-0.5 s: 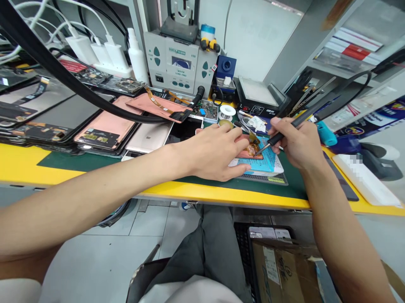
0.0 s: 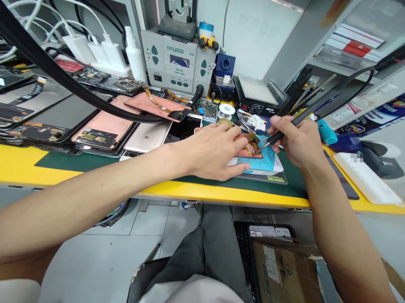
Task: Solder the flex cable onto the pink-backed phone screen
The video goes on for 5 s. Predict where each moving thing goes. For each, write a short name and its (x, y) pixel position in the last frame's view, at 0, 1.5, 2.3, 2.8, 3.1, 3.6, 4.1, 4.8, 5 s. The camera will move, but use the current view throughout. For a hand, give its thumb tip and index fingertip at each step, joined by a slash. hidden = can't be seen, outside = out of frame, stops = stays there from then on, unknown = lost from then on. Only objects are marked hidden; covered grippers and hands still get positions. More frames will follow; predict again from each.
right hand: (266, 118)/(271, 133) (269, 118)/(273, 133) (269, 119)/(274, 133) (271, 120)/(276, 134) (275, 120)/(277, 135) (273, 120)/(277, 135) stops

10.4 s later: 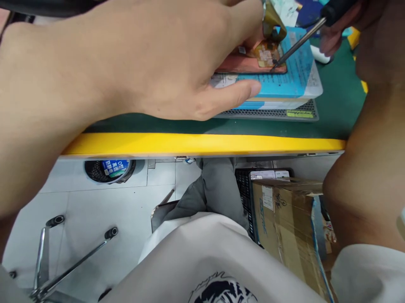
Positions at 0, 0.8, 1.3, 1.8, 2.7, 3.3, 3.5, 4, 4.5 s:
left hand: (251, 89)/(246, 42) (254, 93)/(247, 56) (255, 85)/(250, 56) (257, 82)/(248, 59) (250, 91)/(243, 53) (248, 91)/(247, 61) (250, 90)/(248, 60) (253, 92)/(253, 59) (248, 94)/(256, 52)

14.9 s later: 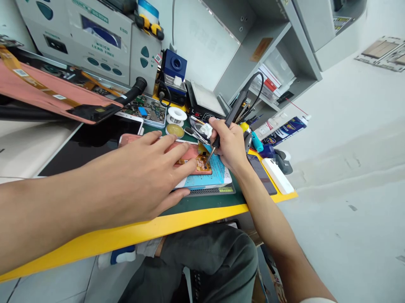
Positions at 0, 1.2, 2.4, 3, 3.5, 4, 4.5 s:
right hand: (208, 116)/(215, 135) (207, 115)/(214, 136) (209, 116)/(212, 137) (208, 114)/(212, 134) (208, 114)/(212, 135) (209, 114)/(213, 137) (212, 108)/(213, 137)

